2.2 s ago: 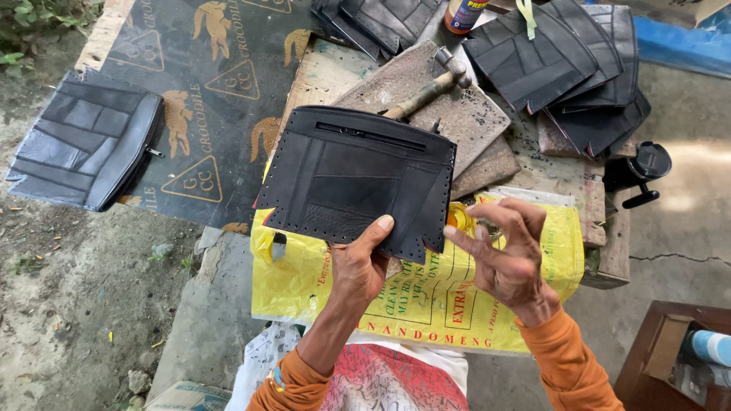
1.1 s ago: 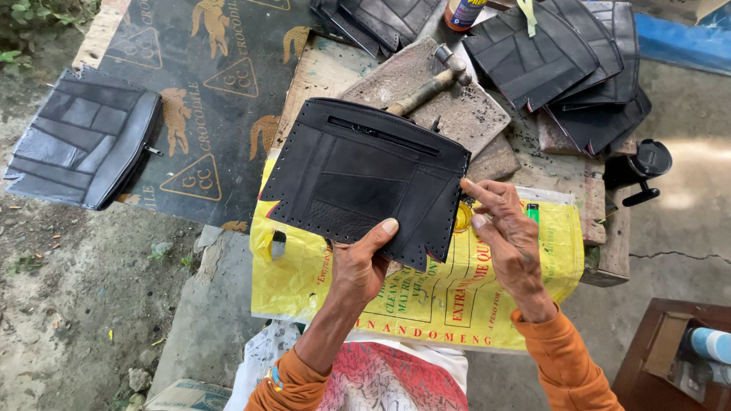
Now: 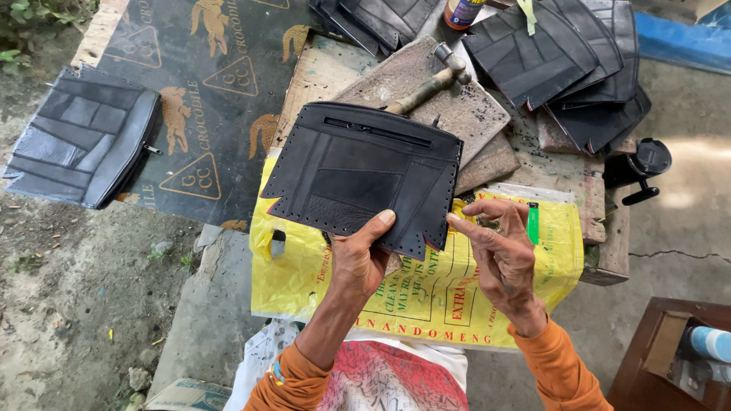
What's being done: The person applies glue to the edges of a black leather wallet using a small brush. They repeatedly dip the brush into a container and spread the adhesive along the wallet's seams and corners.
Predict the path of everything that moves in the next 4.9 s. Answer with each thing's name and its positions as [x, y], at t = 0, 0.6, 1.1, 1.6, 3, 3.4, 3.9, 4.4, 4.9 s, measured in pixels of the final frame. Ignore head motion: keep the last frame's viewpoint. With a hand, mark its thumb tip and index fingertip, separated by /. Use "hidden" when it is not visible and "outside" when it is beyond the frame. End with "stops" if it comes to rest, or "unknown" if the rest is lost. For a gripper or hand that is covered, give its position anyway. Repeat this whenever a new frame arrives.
black leather zip wallet with punched edges: [365, 179] [363, 182] [363, 181] [378, 189] [333, 168] [383, 178] [405, 225] [391, 232] [384, 244]
left hand: [386, 216]/[379, 193] [385, 216]/[375, 192] [384, 216]/[375, 193] [389, 227]/[380, 198] [372, 199]/[352, 179] [391, 237]/[396, 223] [369, 232]/[369, 230] [360, 247]/[355, 248] [357, 249]/[363, 184]
right hand: [475, 234]/[450, 221] [485, 236]/[441, 234] [481, 241]/[437, 250] [471, 208]/[482, 156] [450, 241]/[486, 195] [492, 199]/[519, 153] [466, 194]/[524, 149] [436, 204]/[494, 156] [420, 222]/[466, 156]

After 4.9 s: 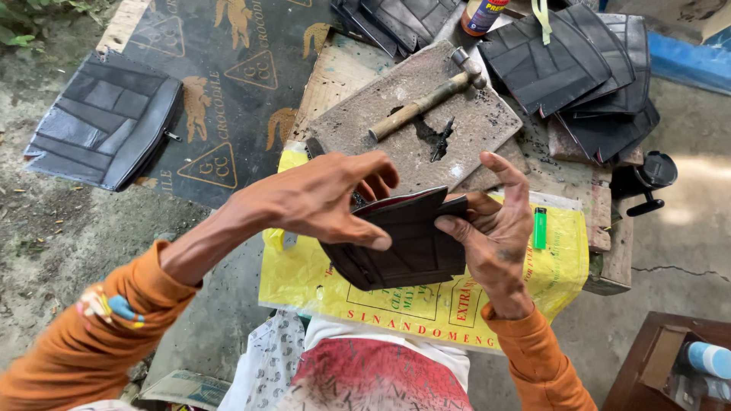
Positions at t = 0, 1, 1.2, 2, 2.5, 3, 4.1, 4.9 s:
black leather zip wallet with punched edges: [402, 240] [377, 242] [376, 242] [386, 245] stops
left hand: [379, 242]/[385, 180] [373, 205]/[369, 187] [373, 205]/[373, 187] [387, 206]/[391, 187] [391, 206]/[400, 189] stops
right hand: [440, 220]/[488, 159] [494, 234]/[464, 222] [497, 232]/[470, 228] [489, 215]/[468, 218] [460, 202]/[443, 175] [457, 203]/[437, 181] [464, 207]/[434, 193] [431, 240]/[431, 182]

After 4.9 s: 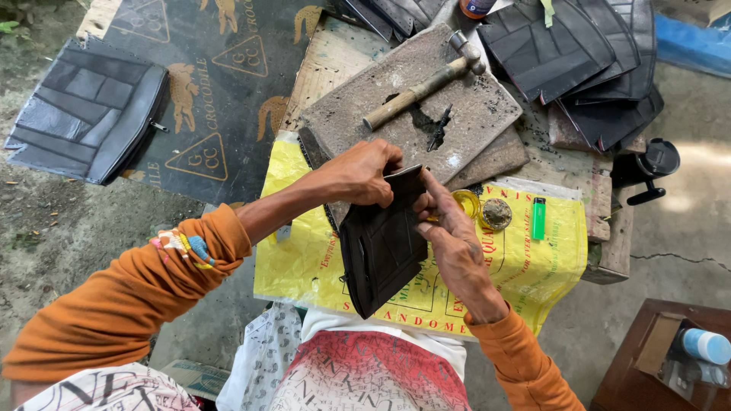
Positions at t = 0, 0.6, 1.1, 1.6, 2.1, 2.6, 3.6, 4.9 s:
right hand: [426, 232]/[426, 171] [419, 237]/[421, 177] [455, 211]/[434, 165] [449, 214]/[416, 183] [457, 200]/[424, 171] [451, 203]/[431, 178] [426, 242]/[414, 185] [428, 223]/[424, 166]

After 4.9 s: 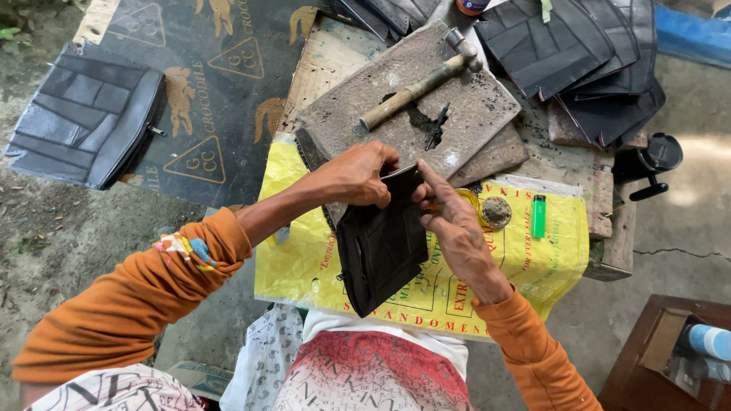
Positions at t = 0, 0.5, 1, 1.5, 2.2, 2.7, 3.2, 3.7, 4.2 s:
black leather zip wallet with punched edges: [382, 241] [378, 240] [378, 240] [382, 238] [385, 232] [373, 248] [373, 257] [377, 263] [380, 270]
left hand: [381, 201]/[387, 179] [382, 201]/[386, 180] [382, 199]/[383, 181] [382, 193]/[382, 173] [365, 226]/[351, 213] [353, 235]/[352, 230] [355, 240]/[355, 231] [361, 244]/[360, 234] [364, 246]/[360, 234]
right hand: [426, 222]/[422, 165] [421, 240]/[416, 179] [454, 208]/[483, 155] [423, 214]/[473, 152] [429, 210]/[474, 159] [492, 211]/[467, 189] [491, 215]/[464, 210] [488, 214]/[466, 217] [473, 207]/[445, 190]

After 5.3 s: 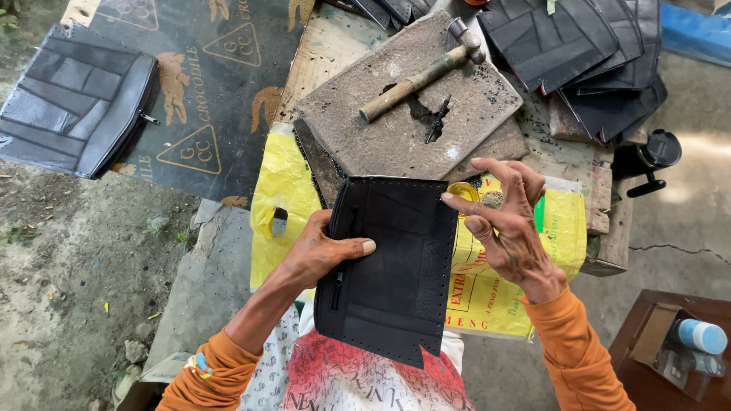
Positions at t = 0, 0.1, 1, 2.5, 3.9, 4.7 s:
black leather zip wallet with punched edges: [386, 268] [386, 268] [385, 268] [385, 267] [386, 267] [396, 239]
left hand: [371, 244]/[367, 232] [372, 246]/[369, 234] [369, 243]/[361, 226] [370, 243]/[367, 231] [371, 244]/[367, 229] [372, 233]/[380, 218]
right hand: [467, 218]/[449, 199] [468, 215]/[450, 196] [451, 228]/[441, 209] [483, 216]/[462, 198] [462, 219]/[447, 205] [475, 233]/[467, 181]

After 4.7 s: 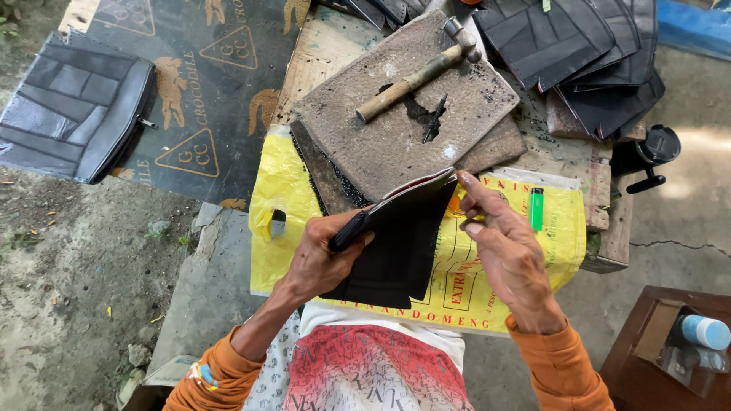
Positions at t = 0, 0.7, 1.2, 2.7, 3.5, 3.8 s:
black leather zip wallet with punched edges: [392, 240] [392, 241] [387, 246] [378, 255] [390, 254] [394, 256]
left hand: [367, 234]/[376, 220] [371, 235]/[370, 234] [369, 240]/[365, 239] [362, 239]/[359, 234] [371, 236]/[364, 216] [375, 238]/[365, 215]
right hand: [471, 233]/[462, 182] [476, 230]/[453, 176] [497, 201]/[472, 182] [488, 213]/[458, 205] [460, 208]/[472, 176] [460, 203]/[464, 168]

